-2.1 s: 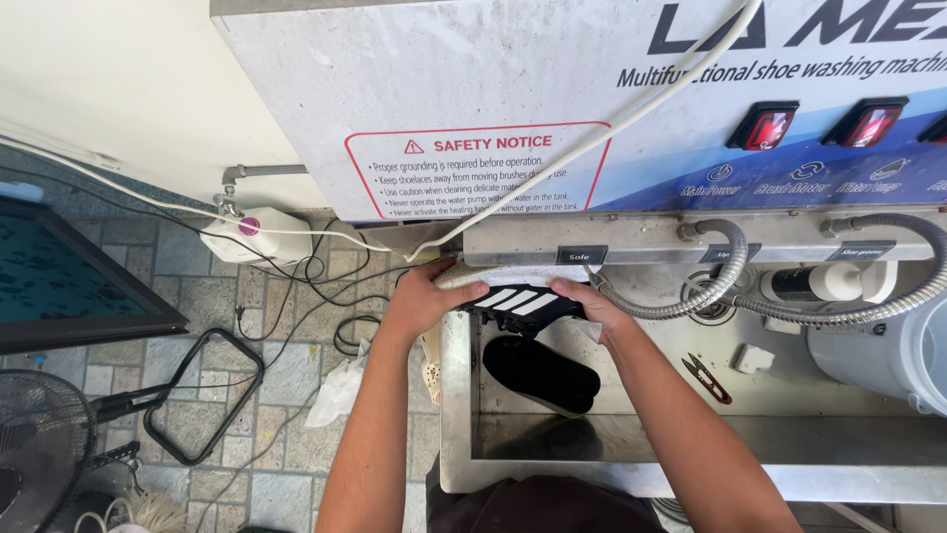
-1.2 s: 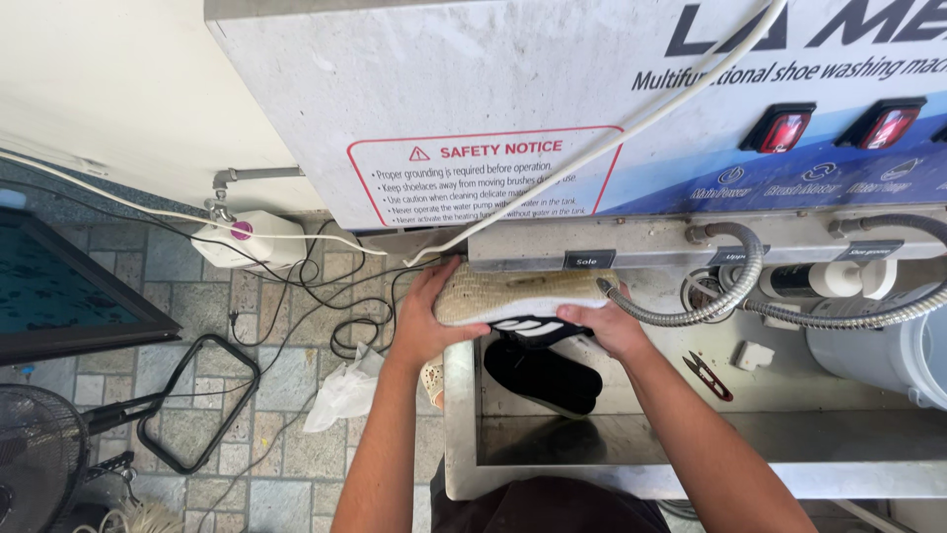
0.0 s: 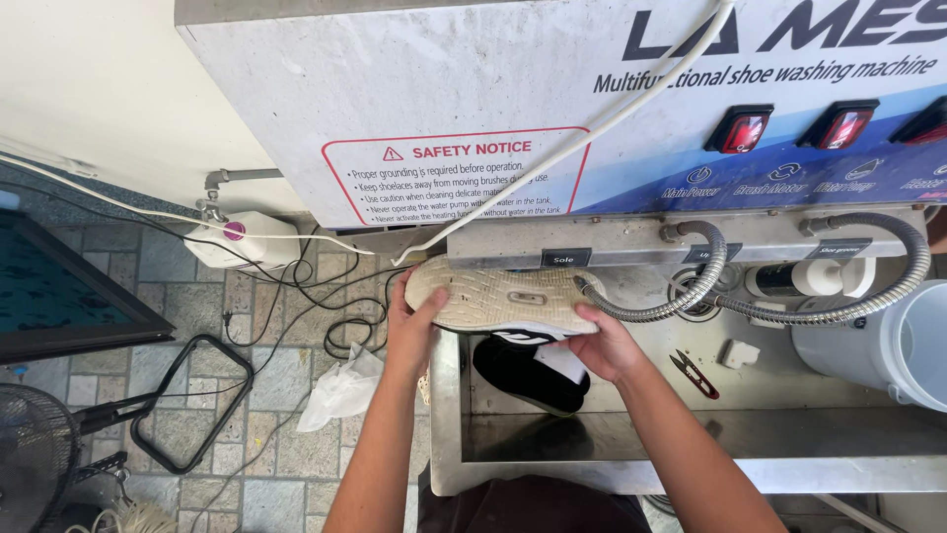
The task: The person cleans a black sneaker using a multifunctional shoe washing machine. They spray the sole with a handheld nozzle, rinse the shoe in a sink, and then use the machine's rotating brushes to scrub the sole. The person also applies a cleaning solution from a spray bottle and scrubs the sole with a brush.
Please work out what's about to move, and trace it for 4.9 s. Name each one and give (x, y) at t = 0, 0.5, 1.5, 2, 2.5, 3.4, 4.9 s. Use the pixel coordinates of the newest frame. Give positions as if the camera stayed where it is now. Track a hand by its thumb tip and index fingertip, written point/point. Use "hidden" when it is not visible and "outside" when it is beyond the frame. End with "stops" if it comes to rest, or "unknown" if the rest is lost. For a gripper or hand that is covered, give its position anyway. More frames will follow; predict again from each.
black sneaker with white stripes and beige sole: (503, 301) (486, 291) (492, 302) (494, 324) (566, 346) (567, 329) (520, 305)
left hand: (440, 291)/(422, 263) (419, 276)/(418, 271) (425, 296)/(413, 275) (420, 332)/(412, 297) (468, 297)/(503, 283) (478, 292)/(494, 280) (468, 335)/(450, 273)
right hand: (584, 306)/(556, 298) (559, 272)/(541, 282) (569, 312)/(545, 304) (576, 335)/(566, 299) (636, 388)/(607, 349) (644, 346)/(617, 311) (608, 290)/(559, 283)

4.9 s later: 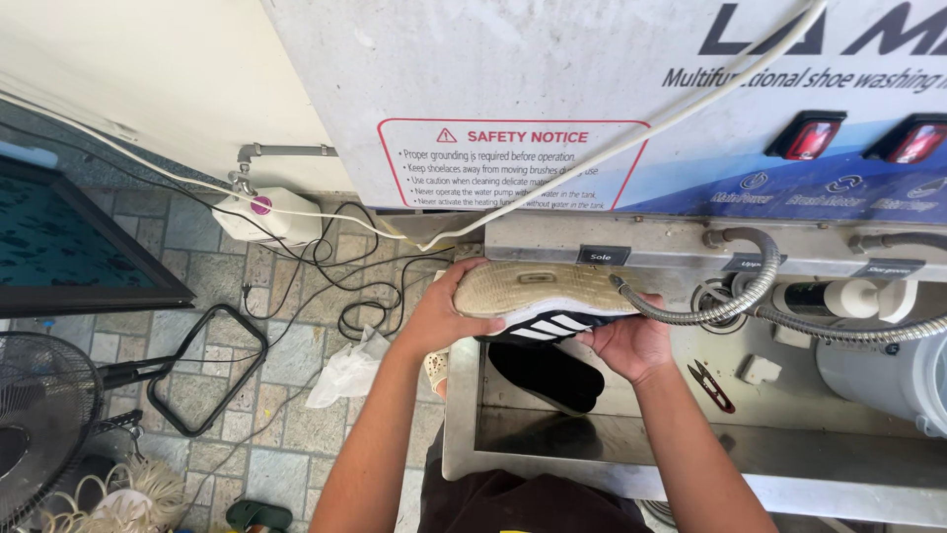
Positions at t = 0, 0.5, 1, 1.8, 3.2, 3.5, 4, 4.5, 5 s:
black sneaker with white stripes and beige sole: (550, 298) (526, 285) (525, 280) (547, 319) (581, 284) (597, 288) (650, 331) (662, 362) (563, 312)
left hand: (498, 325)/(481, 262) (489, 281)/(477, 260) (488, 281)/(475, 258) (502, 365)/(472, 286) (552, 271)/(527, 241) (565, 284)/(542, 252) (620, 375)/(589, 298) (642, 434)/(601, 344) (564, 367)/(535, 308)
right hand: (640, 287)/(588, 278) (615, 258)/(576, 254) (616, 257)/(579, 251) (639, 340)/(604, 289) (665, 267)/(650, 255) (680, 287)/(651, 264) (742, 349)/(706, 295) (743, 370)/(699, 329) (599, 276)/(566, 265)

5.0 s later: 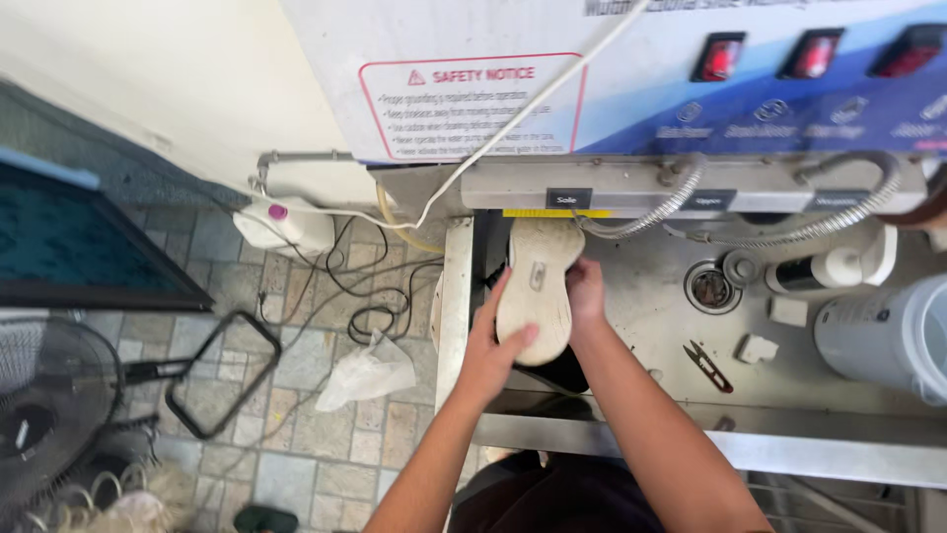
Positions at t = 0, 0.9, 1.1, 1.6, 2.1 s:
black sneaker with white stripes and beige sole: (539, 284) (509, 255) (508, 258) (507, 265) (507, 285)
left hand: (529, 325)/(508, 274) (504, 259)/(475, 223) (503, 267)/(471, 230) (502, 272)/(481, 232) (493, 314)/(476, 264)
right hand: (578, 255)/(548, 246) (535, 202)/(499, 200) (536, 212)/(500, 208) (544, 216)/(509, 210) (543, 245)/(515, 241)

